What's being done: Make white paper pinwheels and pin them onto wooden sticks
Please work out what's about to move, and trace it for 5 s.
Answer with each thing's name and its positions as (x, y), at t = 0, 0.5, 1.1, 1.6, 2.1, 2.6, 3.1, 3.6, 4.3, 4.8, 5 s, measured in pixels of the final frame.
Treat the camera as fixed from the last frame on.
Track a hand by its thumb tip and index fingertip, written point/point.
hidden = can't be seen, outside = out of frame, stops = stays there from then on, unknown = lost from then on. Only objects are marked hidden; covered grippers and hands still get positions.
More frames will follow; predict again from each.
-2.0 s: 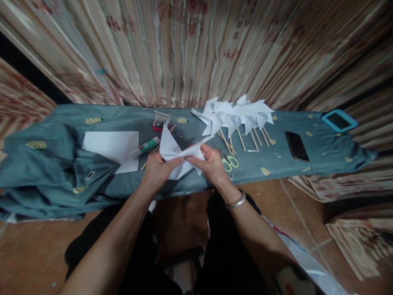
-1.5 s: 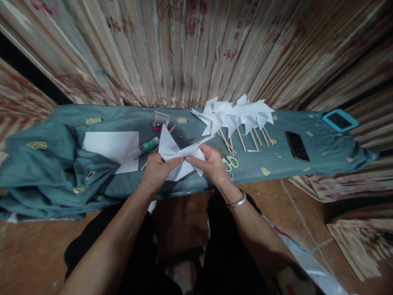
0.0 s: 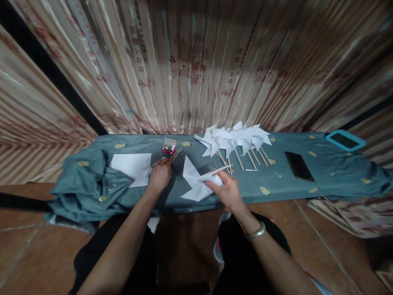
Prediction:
white paper pinwheel: (201, 180) (210, 180) (208, 181) (208, 188) (214, 180) (214, 180) (215, 179) (214, 177) (214, 176) stops
wooden stick: (173, 158) (197, 160) (197, 165) (204, 178) (211, 174) (214, 174) (216, 174) (195, 185) (194, 184) (192, 185) (190, 185)
left hand: (170, 167)/(174, 164) (188, 173)/(189, 171) (188, 178)/(188, 179) (198, 188)/(199, 185) (195, 189)/(190, 198) (194, 189)/(192, 196) (195, 189)/(194, 195) (192, 188)/(196, 187) (190, 187)/(194, 187) (187, 188)/(192, 185) (185, 190)/(189, 183)
right hand: (204, 181)/(207, 175) (216, 181)/(215, 175) (220, 183)/(216, 175) (219, 184)/(217, 176) (227, 180)/(226, 173) (226, 179)/(225, 173) (227, 179)/(226, 170) (225, 179)/(225, 171) (218, 177)/(220, 168) (215, 176)/(218, 170) (215, 176)/(218, 172)

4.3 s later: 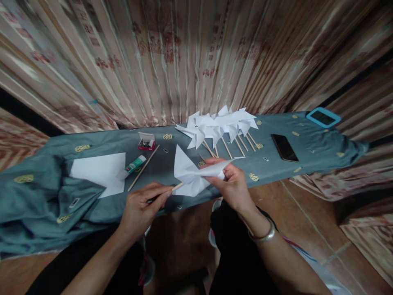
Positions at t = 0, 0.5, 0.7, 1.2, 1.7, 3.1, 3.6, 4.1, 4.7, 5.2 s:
white paper pinwheel: (198, 175) (196, 173) (196, 173) (192, 174) (192, 175) (189, 179) (171, 186) (163, 183) stops
wooden stick: (176, 188) (174, 187) (172, 187) (171, 189) (171, 196) (162, 222) (155, 237) (157, 232) (161, 228) (163, 226)
left hand: (171, 192)/(176, 190) (168, 193)/(174, 188) (166, 195)/(171, 185) (172, 195)/(173, 185) (179, 205)/(178, 181) (184, 201)/(184, 211) (167, 220)/(172, 224) (165, 214)/(171, 215) (165, 212)/(172, 211) (166, 213)/(174, 212)
right hand: (202, 176)/(205, 164) (199, 175)/(203, 167) (199, 175)/(203, 168) (195, 175)/(196, 167) (194, 176)/(197, 168) (191, 180)/(192, 172) (173, 189)/(174, 179) (168, 181)/(169, 176) stops

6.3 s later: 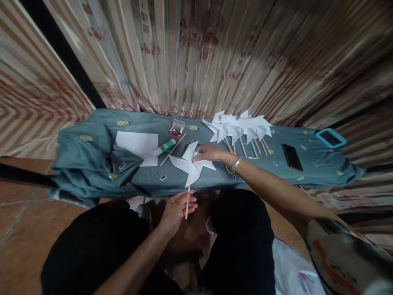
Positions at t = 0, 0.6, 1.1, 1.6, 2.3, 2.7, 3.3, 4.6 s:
white paper pinwheel: (192, 161) (196, 148) (205, 143) (202, 140) (198, 136) (200, 136) (207, 143) (201, 139)
wooden stick: (188, 194) (193, 182) (204, 176) (201, 172) (197, 168) (198, 171) (202, 177) (198, 171)
left hand: (194, 192)/(193, 193) (199, 180)/(198, 179) (209, 176)/(207, 174) (206, 175)/(203, 173) (203, 172)/(200, 169) (203, 172)/(200, 169) (207, 179)/(204, 175) (203, 175)/(200, 172)

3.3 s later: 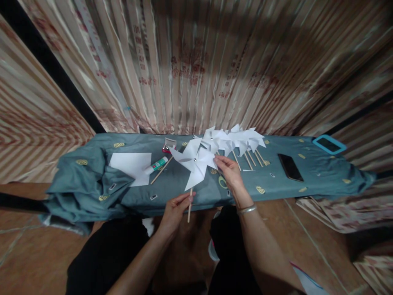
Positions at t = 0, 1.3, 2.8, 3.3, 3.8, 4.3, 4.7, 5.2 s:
white paper pinwheel: (195, 160) (188, 157) (197, 163) (191, 160) (188, 157) (191, 158) (190, 157) (196, 160)
wooden stick: (191, 195) (187, 188) (190, 198) (186, 192) (185, 189) (187, 192) (187, 191) (190, 193)
right hand: (213, 159)/(213, 158) (192, 179)/(192, 186) (216, 159)/(215, 158) (206, 167)/(207, 169) (199, 173)/(200, 182) (188, 181)/(191, 188) (208, 169)/(209, 177) (211, 166)/(212, 168)

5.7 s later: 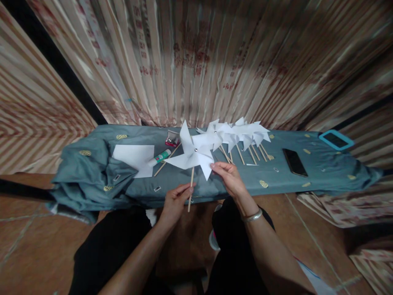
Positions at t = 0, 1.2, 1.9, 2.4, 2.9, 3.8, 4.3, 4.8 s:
white paper pinwheel: (196, 150) (195, 150) (197, 150) (194, 149) (195, 146) (197, 143) (213, 148) (230, 144)
wooden stick: (192, 182) (191, 184) (192, 183) (190, 181) (191, 179) (198, 181) (216, 182) (229, 176)
left hand: (195, 188)/(196, 184) (194, 188)/(195, 184) (195, 189)/(196, 185) (193, 188)/(195, 184) (194, 186)/(195, 183) (205, 186)/(202, 180) (225, 185)/(220, 181) (232, 181)/(228, 177)
right hand: (209, 165)/(211, 171) (208, 166)/(208, 175) (214, 162)/(215, 163) (208, 168)/(210, 170) (200, 170)/(201, 176) (211, 178)/(211, 183) (218, 176)/(215, 178) (228, 169)/(225, 173)

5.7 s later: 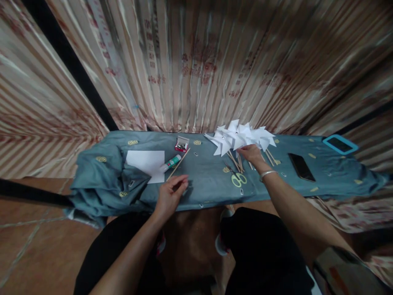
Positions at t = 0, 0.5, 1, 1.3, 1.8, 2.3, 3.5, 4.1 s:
white paper sheet: (148, 164) (147, 163) (146, 162) (145, 163) (170, 161) (213, 177) (204, 171) (204, 171)
green and white glue stick: (171, 163) (171, 163) (167, 166) (165, 156) (166, 154) stops
left hand: (188, 182)/(188, 177) (157, 184)/(160, 178) (154, 178)/(157, 177) (146, 174)/(147, 174) (177, 183)/(180, 183) (215, 196)/(216, 194) (207, 198)/(211, 184) (207, 197)/(210, 185)
right hand: (237, 150)/(239, 152) (237, 151)/(240, 153) (180, 164)/(174, 158) (171, 158)/(172, 156) (205, 157)/(203, 147) (224, 193)/(218, 190) (211, 169)/(211, 167) (211, 166)/(210, 167)

